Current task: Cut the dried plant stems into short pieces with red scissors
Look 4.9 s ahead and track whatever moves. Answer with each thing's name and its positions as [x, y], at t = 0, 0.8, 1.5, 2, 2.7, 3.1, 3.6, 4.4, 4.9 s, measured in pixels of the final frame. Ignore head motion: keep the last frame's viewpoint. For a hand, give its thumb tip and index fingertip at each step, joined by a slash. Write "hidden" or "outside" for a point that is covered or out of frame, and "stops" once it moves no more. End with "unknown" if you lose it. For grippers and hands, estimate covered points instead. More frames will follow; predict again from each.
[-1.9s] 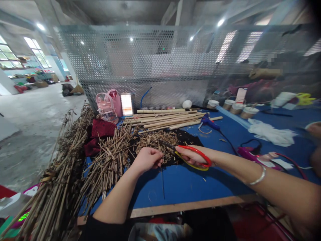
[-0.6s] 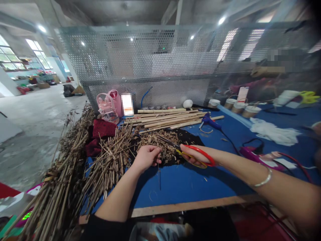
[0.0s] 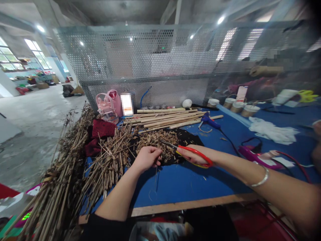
red and yellow scissors: [187, 153] [188, 150] [187, 150] [187, 152] [185, 155] [186, 154] [182, 154] [172, 157] [169, 158]
thin dried plant stem: [157, 167] [157, 168] [157, 168] [157, 167] [158, 167] [158, 164] [159, 162] [160, 157] [158, 157]
left hand: [163, 149]/[163, 155] [166, 157]/[161, 165] [167, 156]/[162, 164] [166, 155]/[162, 163] [166, 156]/[163, 163] [163, 152]/[162, 158] [164, 155]/[161, 162] [159, 154]/[160, 150] [159, 154]/[160, 151]
right hand: [177, 148]/[191, 158] [180, 148]/[194, 158] [176, 151]/[191, 157] [177, 154]/[188, 159] [175, 160]/[183, 159] [176, 158]/[185, 158] [171, 159]/[182, 158] [165, 160]/[173, 156] [163, 162]/[171, 157]

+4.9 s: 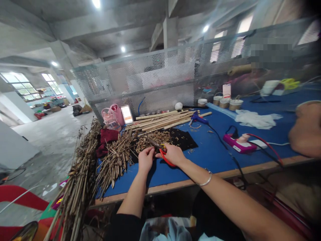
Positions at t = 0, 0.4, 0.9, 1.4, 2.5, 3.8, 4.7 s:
left hand: [154, 149]/[155, 148] [153, 149]/[156, 150] [152, 149]/[154, 147] [152, 149]/[155, 148] [152, 148]/[154, 148] [152, 148]/[155, 149] [143, 150]/[139, 142]
right hand: [157, 155]/[164, 151] [156, 157]/[163, 151] [156, 158]/[163, 150] [156, 157]/[163, 150] [156, 157]/[163, 150] [156, 156]/[162, 151] [158, 148]/[165, 148]

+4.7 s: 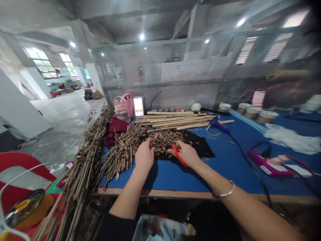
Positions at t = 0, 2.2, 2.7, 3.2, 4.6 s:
red and yellow scissors: [176, 148] [178, 137] [193, 121] hidden [173, 142]
thin dried plant stem: hidden [158, 126] [161, 134] [155, 133] [164, 138]
left hand: [152, 147]/[150, 138] [157, 125]/[160, 126] [162, 134]/[165, 136] [155, 133]/[156, 132] [164, 135]/[166, 141]
right hand: [169, 149]/[176, 150] [168, 135]/[170, 137] [179, 121]/[182, 124] unknown

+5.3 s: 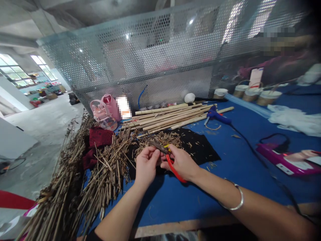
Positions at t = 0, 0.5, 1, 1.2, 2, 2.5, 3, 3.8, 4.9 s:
right hand: [160, 165]/[165, 155] [161, 163]/[166, 154] [161, 164]/[167, 153] [162, 161]/[168, 154] [161, 158]/[168, 157] [161, 161]/[166, 153] [163, 158]/[169, 152] [161, 159]/[167, 149] [160, 160]/[165, 151]

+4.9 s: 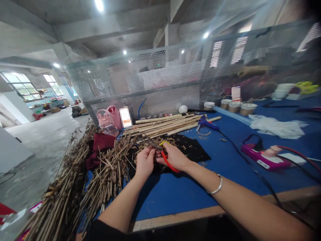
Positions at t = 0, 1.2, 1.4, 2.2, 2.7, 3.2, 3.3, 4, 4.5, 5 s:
left hand: [155, 149]/[158, 151] [154, 148]/[157, 150] [152, 147]/[156, 150] [155, 150]/[160, 153] [155, 150]/[160, 152] [154, 148]/[156, 150] [153, 149]/[156, 150] [152, 148]/[155, 146] [152, 148]/[153, 147] [153, 147]/[154, 148]

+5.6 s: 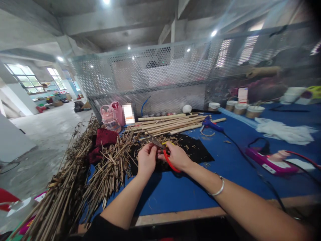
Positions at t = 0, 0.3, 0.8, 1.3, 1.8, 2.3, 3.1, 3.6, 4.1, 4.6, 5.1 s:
red and yellow scissors: [165, 150] [165, 150] [164, 150] [164, 149] [165, 150] [164, 151] [164, 152] [181, 138] [168, 145] [167, 153] [165, 153]
left hand: [157, 146]/[159, 145] [158, 146]/[158, 148] [157, 147]/[160, 150] [157, 147]/[161, 151] [157, 145]/[159, 151] [156, 146]/[158, 151] [155, 145]/[156, 151] [153, 145]/[153, 149] [153, 144]/[153, 147] [153, 147]/[155, 149] [153, 146]/[155, 149]
right hand: [159, 156]/[165, 151] [159, 155]/[165, 153] [159, 157]/[164, 151] [159, 157]/[164, 150] [160, 155]/[167, 154] [159, 157]/[165, 153] [159, 159]/[166, 155] [171, 139]/[177, 141] [165, 151]/[170, 146] [163, 160]/[168, 155] [160, 163]/[166, 155]

